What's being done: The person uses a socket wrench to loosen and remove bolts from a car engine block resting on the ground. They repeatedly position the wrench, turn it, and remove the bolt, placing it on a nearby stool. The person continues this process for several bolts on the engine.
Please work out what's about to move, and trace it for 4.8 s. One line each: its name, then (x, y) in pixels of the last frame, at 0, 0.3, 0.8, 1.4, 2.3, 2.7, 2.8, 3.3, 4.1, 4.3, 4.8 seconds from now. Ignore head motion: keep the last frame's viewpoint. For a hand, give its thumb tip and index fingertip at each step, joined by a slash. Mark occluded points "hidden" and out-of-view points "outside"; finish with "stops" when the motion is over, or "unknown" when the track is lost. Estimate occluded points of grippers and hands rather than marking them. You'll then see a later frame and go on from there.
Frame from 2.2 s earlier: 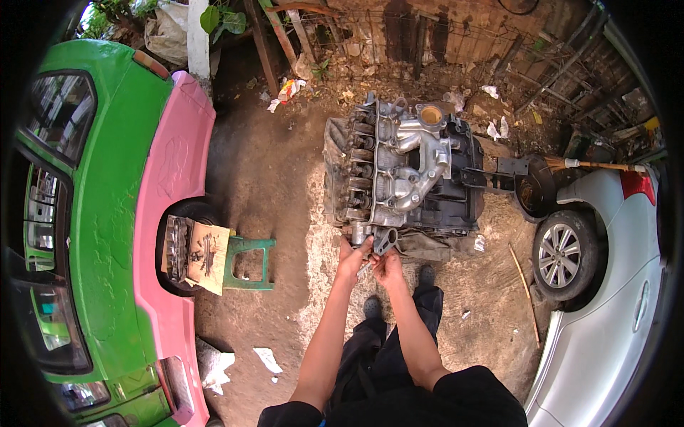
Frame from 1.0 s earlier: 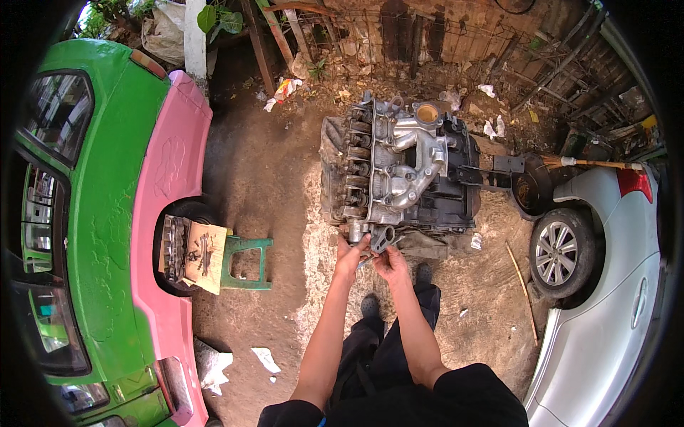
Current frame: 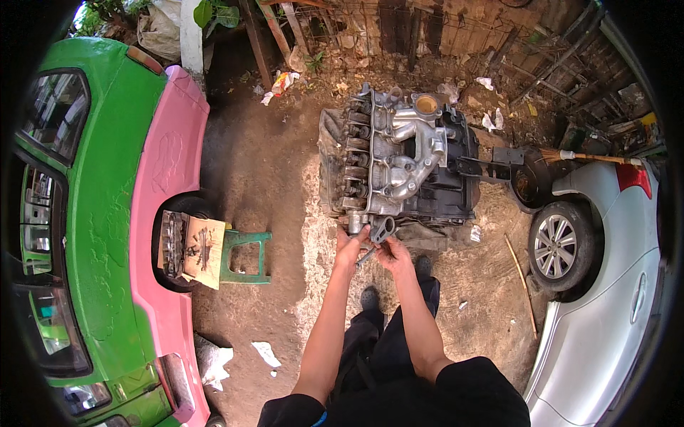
silver wrench: (369, 253) (368, 255) (367, 260) (403, 266) (258, 292) (216, 295) (216, 295) (209, 249) (222, 243) (215, 234) (298, 286)
left hand: (368, 225)/(355, 225) (369, 225)/(355, 222) (368, 224)/(356, 223) (355, 250)/(346, 242) (250, 315)/(247, 308) (203, 305)/(204, 304) (200, 301)/(201, 300) (181, 272)/(184, 269) (182, 272)/(186, 268) (177, 265)/(181, 261) (230, 281)/(237, 278)
right hand: (382, 230)/(382, 233) (382, 230)/(381, 234) (377, 234)/(376, 235) (399, 242)/(389, 242) (248, 303)/(253, 304) (203, 301)/(207, 301) (200, 297)/(204, 297) (196, 250)/(199, 248) (212, 233)/(215, 234) (209, 217)/(210, 223) (312, 264)/(310, 264)

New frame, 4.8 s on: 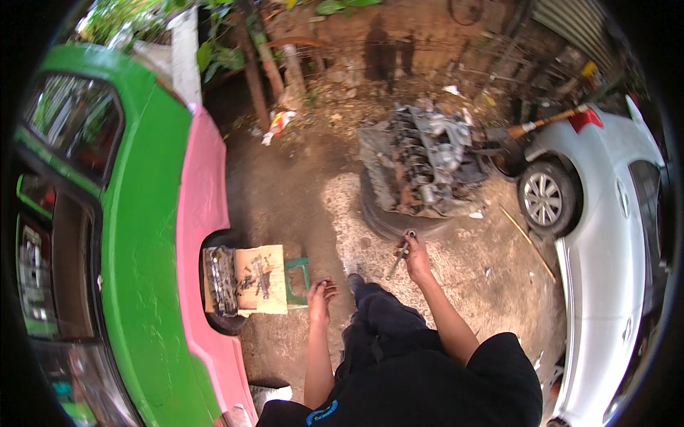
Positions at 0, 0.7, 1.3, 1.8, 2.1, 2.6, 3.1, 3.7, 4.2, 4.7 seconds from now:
silver wrench: (401, 254) (496, 205) (466, 190) hidden hidden hidden hidden hidden (450, 206) hidden
left hand: (324, 282)/(328, 279) (404, 259)/(406, 254) (414, 220)/(411, 217) (424, 204)/(413, 203) (421, 203)/(407, 202) (426, 202)/(408, 204) (428, 203)/(404, 204) (427, 204)/(410, 205) (427, 205)/(413, 208) (428, 201)/(421, 215)
right hand: (410, 230)/(406, 232) (498, 196)/(495, 203) (465, 183)/(464, 189) (444, 199)/(447, 202) (447, 203)/(453, 209) (446, 197)/(452, 202) (441, 199)/(449, 204) (448, 202)/(453, 206) (448, 204)/(452, 206) (450, 193)/(453, 195)

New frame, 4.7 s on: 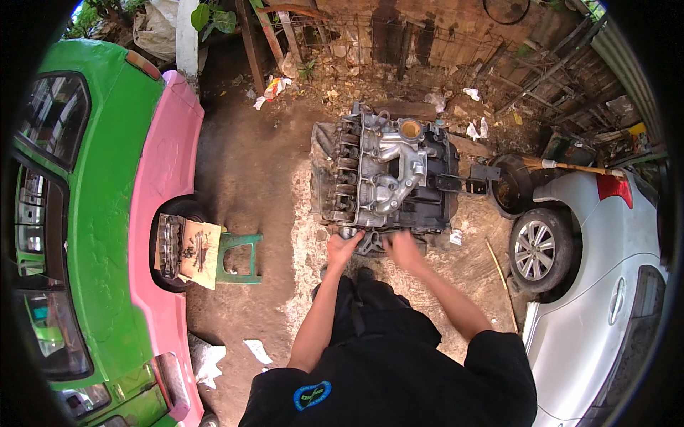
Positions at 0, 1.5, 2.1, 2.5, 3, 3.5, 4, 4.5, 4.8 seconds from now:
silver wrench: hidden (314, 279) (248, 277) (229, 278) (213, 249) (190, 250) (188, 244) (183, 242) (175, 243)
metal thermostat housing: (359, 237) (243, 313) (207, 355) (190, 326) (166, 276) (162, 263) (175, 249) (167, 248) (167, 248)
left hand: (361, 232)/(353, 243) (266, 308)/(233, 305) (222, 348)/(205, 348) (205, 325)/(190, 325) (183, 278)/(170, 275) (176, 266)/(161, 261) (183, 261)/(171, 247) (174, 257)/(164, 248) (164, 260)/(156, 249)
right hand: (388, 232)/(394, 235) (326, 264)/(338, 275) (237, 285)/(246, 284) (210, 269)/(219, 275) (208, 248)/(211, 251) (189, 257)/(190, 259) (188, 251)/(186, 252) (183, 248)/(182, 252) (174, 250)/(174, 253)

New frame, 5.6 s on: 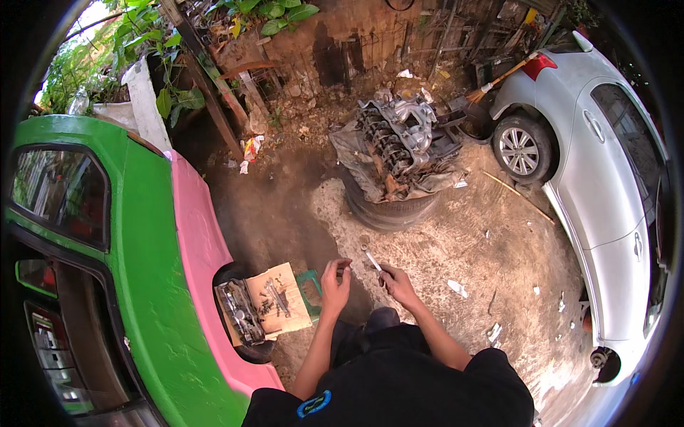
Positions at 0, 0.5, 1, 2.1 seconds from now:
silver wrench: (376, 266) (391, 232) (416, 173) (426, 148)
left hand: (346, 269)/(348, 262) (376, 220)/(376, 214) (403, 160)/(403, 157) (411, 145)/(411, 143)
right hand: (382, 273)/(374, 268) (402, 241)/(395, 234) (424, 184)/(421, 176) (436, 155)/(430, 152)

